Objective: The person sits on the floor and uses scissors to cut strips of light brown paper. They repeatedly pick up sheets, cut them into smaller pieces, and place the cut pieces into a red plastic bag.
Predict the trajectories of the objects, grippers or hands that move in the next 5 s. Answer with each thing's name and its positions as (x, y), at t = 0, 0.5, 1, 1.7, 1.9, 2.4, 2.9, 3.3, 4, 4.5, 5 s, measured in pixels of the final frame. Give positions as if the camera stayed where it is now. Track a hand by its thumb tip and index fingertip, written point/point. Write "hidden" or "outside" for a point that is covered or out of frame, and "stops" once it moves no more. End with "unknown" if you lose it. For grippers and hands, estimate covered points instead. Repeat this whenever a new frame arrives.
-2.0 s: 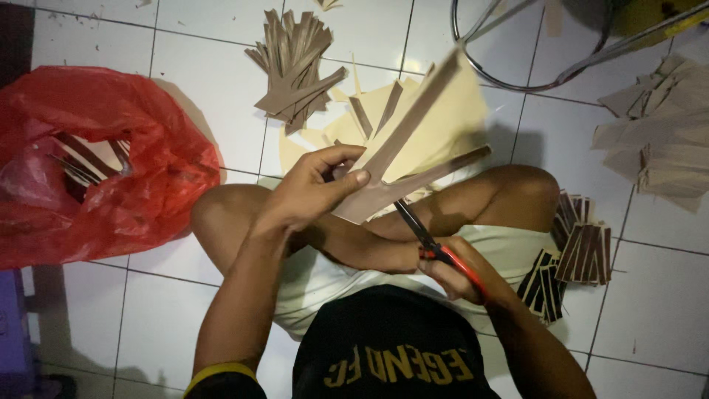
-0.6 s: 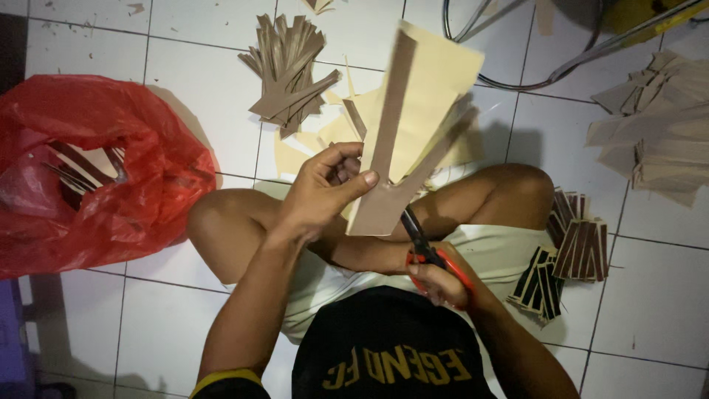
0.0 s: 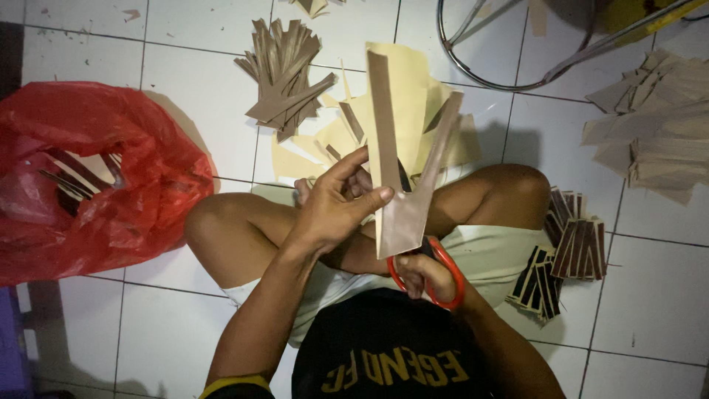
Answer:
red-handled scissors: (419, 242) (419, 233) (416, 231) (413, 230) (409, 234) (421, 231) (437, 225) (405, 236) (411, 236) (409, 242) (410, 242)
light brown V-shaped paper piece: (403, 197) (402, 217) (405, 238) (405, 260) (389, 259) (334, 289) (319, 61) (307, 76) (351, 87) (327, 75) (328, 76)
left hand: (388, 195)/(379, 154) (389, 193)/(377, 148) (385, 185)/(371, 146) (382, 171)/(376, 143) (377, 166)/(374, 148) (381, 214)/(392, 198) (287, 133)/(274, 121) (367, 173)/(367, 146) (381, 191)/(377, 160) (375, 175)/(374, 144) (373, 177)/(374, 150)
right hand: (405, 258)/(408, 277) (408, 243)/(385, 252) (403, 248)/(385, 249) (403, 247)/(397, 249) (403, 250)/(398, 247) (409, 248)/(409, 245) (424, 233)/(428, 247) (399, 253)/(396, 256) (403, 249)/(406, 269) (400, 257)/(404, 274) (404, 261)/(410, 277)

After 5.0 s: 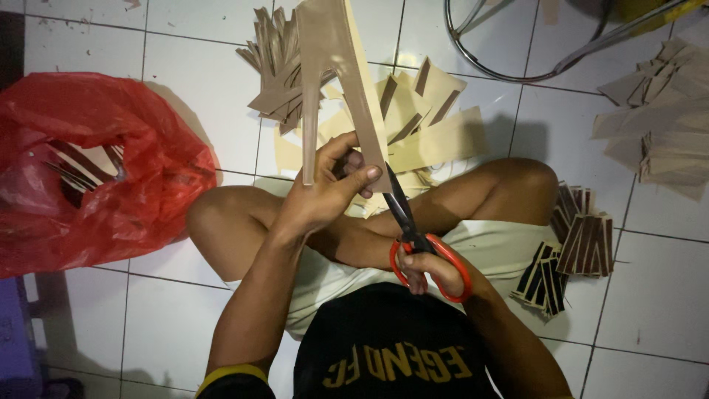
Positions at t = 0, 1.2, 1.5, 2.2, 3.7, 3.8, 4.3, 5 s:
red-handled scissors: (413, 237) (417, 233) (413, 229) (418, 233) (446, 226) (454, 225) (437, 222) (447, 220)
light brown V-shaped paper piece: (331, 67) (350, 100) (360, 121) (360, 158) (308, 153) (275, 117) (284, 96) hidden
light brown V-shaped paper piece: (385, 119) (385, 119) (385, 119) (385, 119) (385, 119) (385, 119) (385, 119) (382, 138)
left hand: (376, 171)/(377, 144) (376, 163)/(369, 125) (380, 165)/(366, 131) (371, 152)/(370, 129) (301, 126)/(285, 109) (256, 108)/(231, 88) (404, 149)/(402, 106) (371, 167)/(376, 146)
right hand: (406, 256)/(412, 272) (403, 245)/(412, 263) (397, 243)/(406, 272) (408, 245)/(408, 267) (429, 225)/(435, 243) (438, 228)/(441, 240) (420, 231)/(419, 235) (430, 230)/(431, 239)

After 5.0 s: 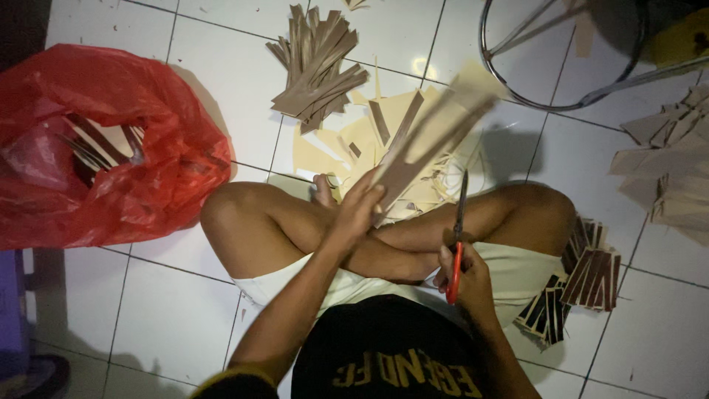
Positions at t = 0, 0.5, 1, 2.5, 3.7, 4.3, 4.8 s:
red-handled scissors: (458, 238) (437, 256) (435, 226) (424, 254) (432, 256) (433, 248) (429, 248)
light brown V-shaped paper piece: (415, 155) (355, 141) (379, 192) (379, 133) (391, 162) (395, 178) (393, 180)
left hand: (391, 178)/(397, 157) (388, 154)/(386, 151) (419, 188)/(425, 181) (386, 179)/(379, 148) (400, 185)/(395, 183) (411, 187)/(401, 181) (400, 168)/(398, 156)
right hand: (440, 246)/(439, 255) (421, 267)/(417, 270) (420, 241)/(409, 233) (417, 269)/(413, 278) (417, 269)/(417, 281) (420, 256)/(417, 279) (408, 256)/(406, 290)

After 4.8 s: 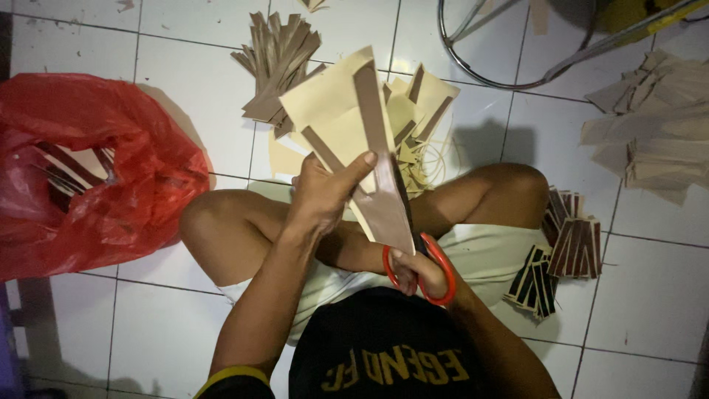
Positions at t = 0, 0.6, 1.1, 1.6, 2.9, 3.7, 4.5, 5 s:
red-handled scissors: (414, 237) (420, 227) (420, 227) (422, 221) (413, 230) (409, 243) stops
light brown V-shaped paper piece: (366, 172) (380, 199) (381, 219) (382, 240) (293, 156) (355, 85) (377, 116) (386, 143)
left hand: (372, 159)/(370, 148) (387, 184)/(389, 179) (388, 186)/(384, 175) (389, 203)/(385, 187) (386, 177)/(388, 177) (373, 179)/(374, 160) (375, 175)/(379, 147) (376, 175)/(378, 147)
right hand: (394, 247)/(396, 281) (409, 237)/(394, 239) (410, 239)/(393, 240) (411, 230)/(403, 247) (401, 246)/(399, 251) (403, 263)/(407, 278) (397, 254)/(399, 271) (398, 253)/(395, 270)

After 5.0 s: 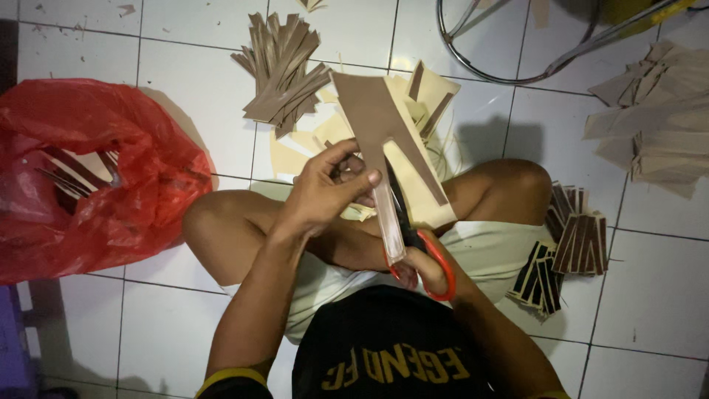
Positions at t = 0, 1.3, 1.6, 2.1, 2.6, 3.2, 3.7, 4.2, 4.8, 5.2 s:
red-handled scissors: (409, 236) (411, 237) (413, 236) (419, 235) (423, 249) (424, 249) (420, 236) (422, 243) (420, 241) (417, 235)
light brown V-shaped paper piece: (385, 141) (387, 149) (385, 149) (390, 158) (385, 182) (402, 187) (410, 195) (403, 210) (400, 224) (407, 236)
left hand: (376, 173)/(378, 145) (365, 162)/(367, 155) (363, 165)/(366, 159) (373, 179)/(369, 161) (365, 184)/(369, 173) (391, 188)/(390, 181) (386, 185)/(376, 147) (372, 162)/(367, 136) (377, 161)/(373, 143) (390, 176)/(388, 162)
right hand: (400, 251)/(397, 268) (398, 252)/(409, 271) (403, 250)/(412, 268) (404, 247)/(416, 265) (417, 267)/(422, 269) (412, 262)/(419, 276) (401, 245)/(401, 266) (408, 255)/(401, 273) (400, 248)/(391, 269) (399, 248)/(386, 253)

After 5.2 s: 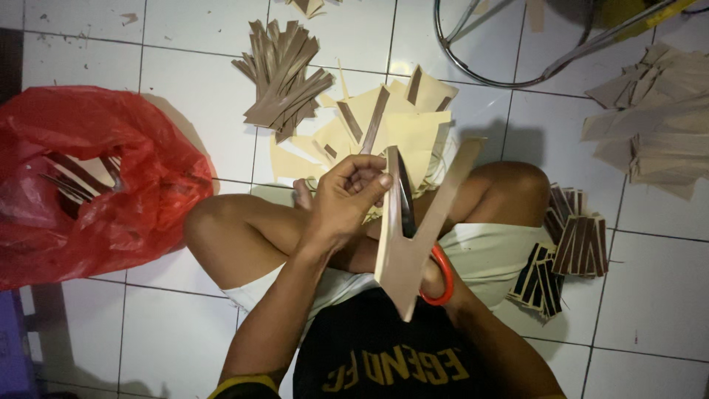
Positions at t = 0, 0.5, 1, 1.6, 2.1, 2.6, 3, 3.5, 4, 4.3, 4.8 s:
red-handled scissors: (417, 238) (414, 232) (430, 235) (409, 239) (405, 239) (402, 234) (407, 229) (407, 250) (409, 242) stops
light brown V-shaped paper piece: (407, 238) (372, 250) (333, 264) (324, 111) (331, 99) (343, 106) (357, 120) (338, 162) (356, 183) (358, 182) (363, 188)
left hand: (389, 179)/(387, 166) (375, 192)/(380, 175) (363, 213)/(384, 202) (348, 165)/(342, 149) (365, 166)/(360, 148) (375, 174)/(368, 152) (388, 190)/(369, 142) (344, 162)/(336, 136) (365, 177)/(363, 150) (366, 174)/(365, 152) (368, 170)/(363, 143)
right hand: (399, 251)/(386, 256) (404, 251)/(403, 268) (425, 257)/(421, 253) (399, 253)/(397, 250) (394, 256)/(401, 276) (394, 251)/(399, 265) (398, 244)/(401, 261) (401, 268)/(404, 281) (401, 259)/(404, 271) (401, 259)/(411, 277) (401, 254)/(403, 269)

